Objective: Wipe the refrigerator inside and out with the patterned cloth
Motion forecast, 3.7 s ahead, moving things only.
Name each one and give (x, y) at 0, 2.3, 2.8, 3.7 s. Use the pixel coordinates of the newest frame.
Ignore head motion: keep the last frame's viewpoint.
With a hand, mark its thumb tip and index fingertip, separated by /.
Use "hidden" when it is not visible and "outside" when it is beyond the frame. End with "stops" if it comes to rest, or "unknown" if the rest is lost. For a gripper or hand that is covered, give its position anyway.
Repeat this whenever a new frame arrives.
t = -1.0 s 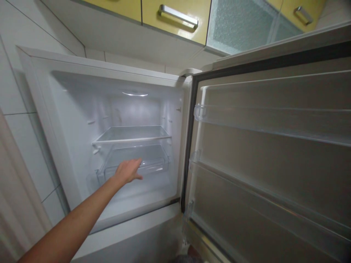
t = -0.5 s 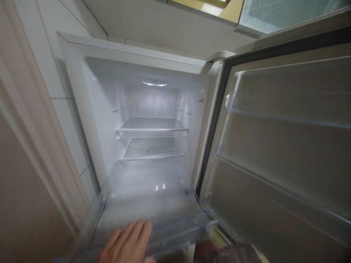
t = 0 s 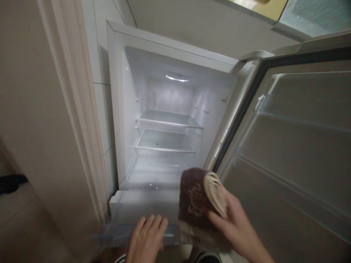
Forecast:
clear plastic refrigerator drawer: (148, 203) hidden (156, 192) (162, 187)
brown and beige patterned cloth: (200, 205) (173, 181) (150, 171) (141, 200)
right hand: (203, 208)/(201, 191) (167, 184)/(167, 174) (145, 170)/(145, 164) (142, 198)/(138, 200)

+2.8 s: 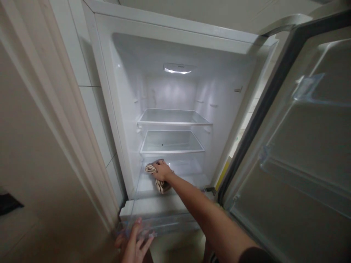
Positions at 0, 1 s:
brown and beige patterned cloth: (159, 176) (152, 213)
left hand: (128, 230)/(129, 228) (148, 209)/(142, 213)
right hand: (153, 176)/(152, 169) (153, 211)/(149, 213)

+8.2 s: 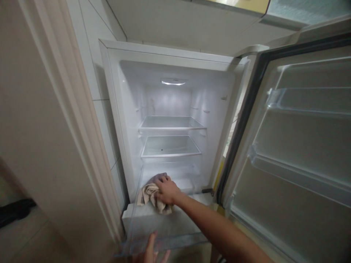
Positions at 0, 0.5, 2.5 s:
right hand: (154, 198)/(154, 184) (152, 196)/(158, 180) (150, 211)/(145, 198)

